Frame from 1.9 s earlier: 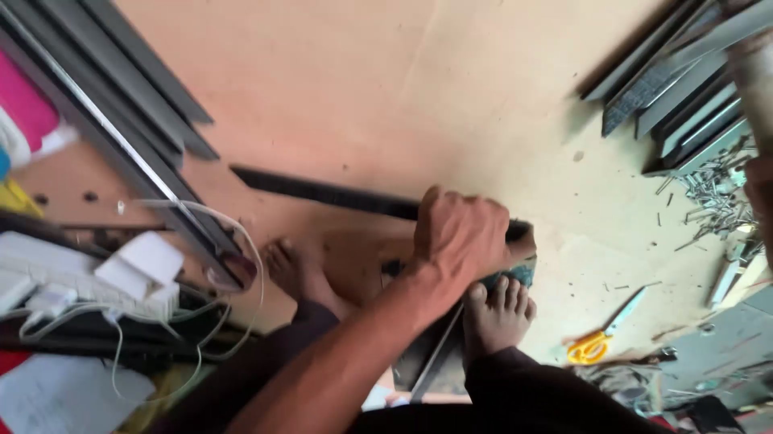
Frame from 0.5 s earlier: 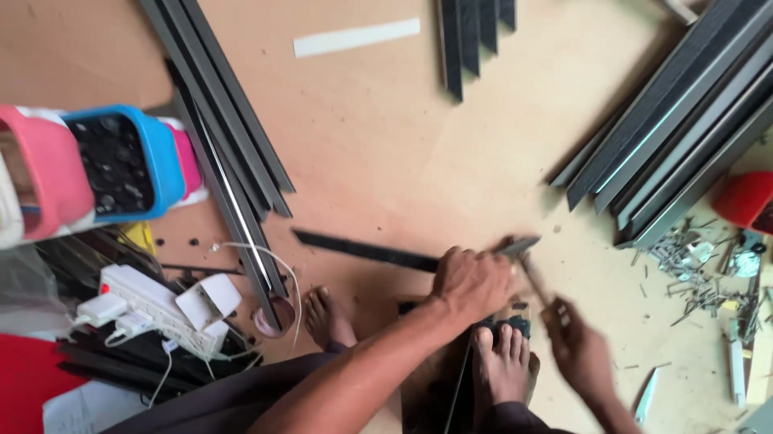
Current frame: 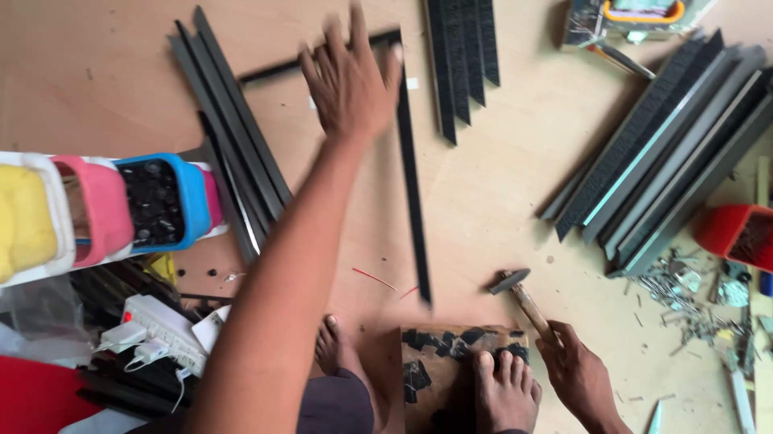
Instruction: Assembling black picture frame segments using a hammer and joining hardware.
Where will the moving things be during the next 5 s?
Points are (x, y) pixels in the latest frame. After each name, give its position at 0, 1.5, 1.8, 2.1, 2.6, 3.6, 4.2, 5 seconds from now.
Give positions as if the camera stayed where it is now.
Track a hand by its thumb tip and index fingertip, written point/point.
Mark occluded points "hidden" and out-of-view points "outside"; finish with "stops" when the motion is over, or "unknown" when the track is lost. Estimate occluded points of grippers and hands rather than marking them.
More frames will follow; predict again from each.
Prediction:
wooden-handled hammer: (531, 311) (520, 311) (527, 283) stops
L-shaped black frame half: (406, 145) (458, 147) stops
short black frame strip: (236, 205) (249, 223) (249, 170) (377, 208) (553, 267) (447, 126) (473, 38) (510, 43)
long black frame strip: hidden hidden hidden hidden (748, 279) (527, 327) (479, 351) (501, 354)
left hand: (401, 63)/(358, 19) (250, 211)/(235, 211) (261, 184)/(249, 184) (409, 215)/(415, 213) (572, 289)/(578, 262) (393, 139)/(382, 122) (489, 62)/(442, 23) (486, 86)/(473, 62)
right hand: (541, 346)/(549, 328) (539, 341)/(551, 324) (547, 331)/(556, 318) (555, 282)/(568, 258) outside/(763, 200) (589, 270)/(577, 266) (487, 324)/(485, 287) (500, 334)/(508, 312)

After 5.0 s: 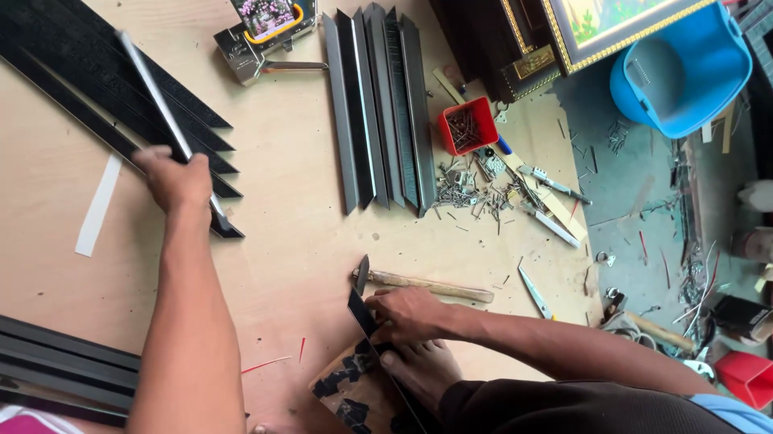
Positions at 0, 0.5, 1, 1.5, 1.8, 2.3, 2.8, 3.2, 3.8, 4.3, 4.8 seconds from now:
short black frame strip: (173, 127) (158, 271) (237, 300) (267, 370) (264, 372) (265, 374) (267, 376) (267, 373) (267, 368) (271, 365) (277, 362)
long black frame strip: (389, 356) (393, 362) (400, 386) (393, 394) (390, 396) (388, 401) stops
left hand: (201, 163)/(171, 154) (98, 242)/(75, 230) (289, 236)/(278, 245) (343, 316)/(344, 297) (350, 330)/(344, 315) (354, 327)/(348, 320) (355, 331)/(347, 318) (358, 332)/(349, 321) (370, 322)/(338, 344) (369, 321)/(341, 341) (379, 324)/(348, 339)
right hand: (374, 342)/(372, 316) (381, 342)/(375, 317) (364, 335)/(365, 310) (365, 349)/(372, 330) (364, 348)/(366, 326) (360, 342)/(367, 326) (356, 307)/(352, 307) (359, 312)/(361, 313) (354, 311)/(355, 314) (356, 310)/(356, 315) (355, 317)/(354, 310)

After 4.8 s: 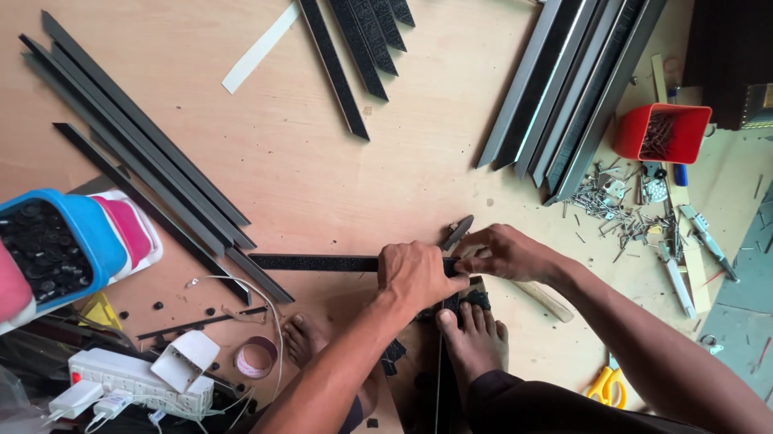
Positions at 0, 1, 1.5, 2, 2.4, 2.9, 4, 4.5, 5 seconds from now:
wooden-handled hammer: (531, 289) (531, 289) (531, 289) (531, 289) (531, 289) (531, 289) (531, 289) (531, 289) (493, 217)
long black frame strip: (444, 356) (448, 368) (441, 370) (434, 372) (433, 372) (432, 371) (433, 361) stops
right hand: (457, 266)/(451, 256) (667, 143)/(663, 130) (655, 140)/(662, 133) unknown

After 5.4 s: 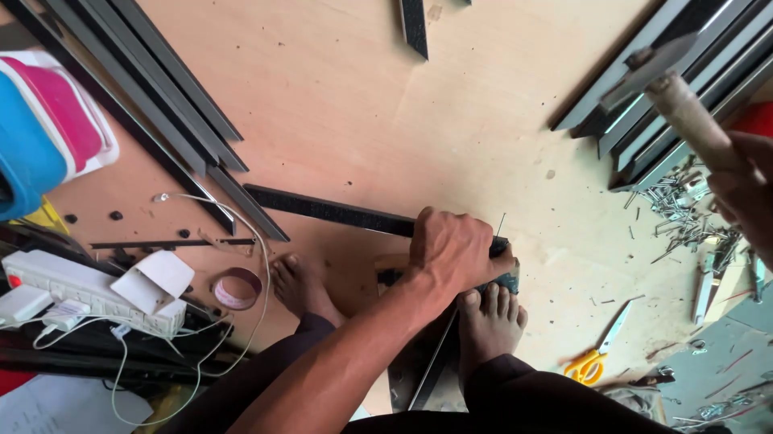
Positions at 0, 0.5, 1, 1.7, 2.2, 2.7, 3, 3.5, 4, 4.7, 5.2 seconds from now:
wooden-handled hammer: (688, 118) (669, 123) (658, 126) (570, 202) (605, 186) (578, 219) (562, 239) (556, 244) (583, 210) (562, 249) (562, 249)
short black frame strip: (372, 221) (368, 220) (363, 225) (364, 231) (365, 230) (370, 227) (368, 227) (368, 235) (366, 223) (390, 186) (58, 75)
long black frame strip: (442, 352) (430, 352) (430, 356) (431, 362) (431, 362) (432, 360) (430, 359) (431, 365) (435, 354) (438, 323) (359, 236)
left hand: (512, 265)/(463, 258) (505, 263)/(460, 262) (508, 270)/(457, 265) (507, 271)/(461, 266) (513, 271)/(462, 270) (510, 271)/(469, 267) (509, 271)/(463, 268) (501, 262)/(471, 263) (497, 268)/(464, 239) (473, 261)/(486, 232) (275, 307)/(309, 225)
right hand: (563, 236)/(565, 219) (471, 309)/(474, 296) (571, 262)/(573, 253) (629, 242)/(615, 222) (532, 295)/(533, 283) unknown

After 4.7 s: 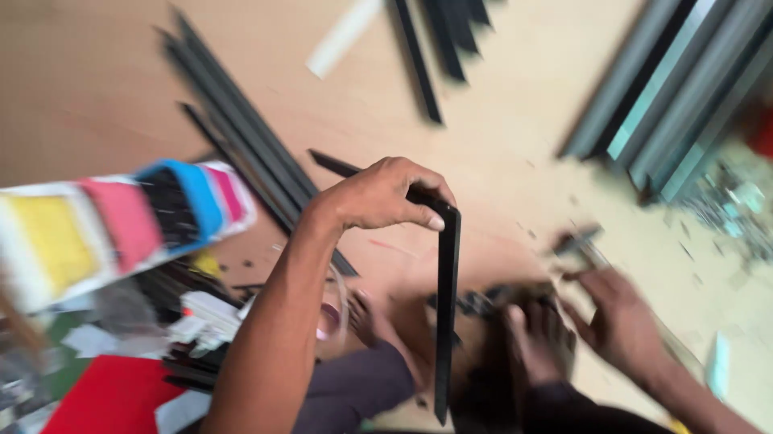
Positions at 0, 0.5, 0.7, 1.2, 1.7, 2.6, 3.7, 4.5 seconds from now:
short black frame strip: (368, 178) (179, 120) outside outside hidden hidden hidden hidden
long black frame strip: (446, 313) (362, 243) (306, 155) outside outside stops
short black frame strip: hidden hidden (101, 175) (170, 110) (179, 121) (472, 216) (510, 66) outside
long black frame strip: hidden hidden hidden hidden hidden (769, 4) (497, 196) (469, 229)
left hand: (438, 231)/(450, 210) (241, 171)/(247, 127) outside (265, 171)/(233, 162) (246, 177)/(240, 186) (504, 214)/(505, 198) (427, 131)/(453, 102) outside
right hand: (562, 302)/(564, 275) (418, 341)/(412, 299) (391, 300)/(390, 281) outside (442, 161)/(440, 132) (710, 18)/(713, 29) (459, 250)/(446, 237) (454, 282)/(469, 265)

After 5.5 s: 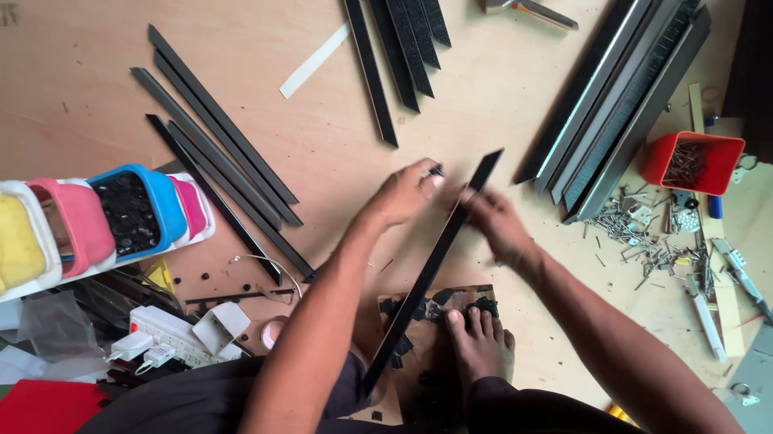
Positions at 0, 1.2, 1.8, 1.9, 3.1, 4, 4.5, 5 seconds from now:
short black frame strip: (405, 193) (371, 243) (368, 250) (367, 250) (376, 249) (375, 251) (369, 254) (369, 259)
long black frame strip: (429, 275) (453, 337) (455, 329) (454, 329) (463, 333) (453, 339) (441, 338) (440, 337)
thin metal nail: hidden hidden hidden hidden hidden hidden (461, 219) (456, 241)
left hand: (436, 172)/(433, 162) (461, 255)/(457, 243) (458, 261)/(457, 248) (458, 261)/(456, 248) (481, 255)/(438, 266) (474, 255)/(438, 264) (478, 262)/(434, 269) (477, 263)/(439, 271)
right hand: (465, 197)/(458, 194) (463, 279)/(463, 262) (470, 247)/(466, 252) (470, 247)/(467, 252) (688, 148)/(687, 140) (607, 183)/(600, 167) (462, 225)/(456, 214) (457, 233)/(456, 236)

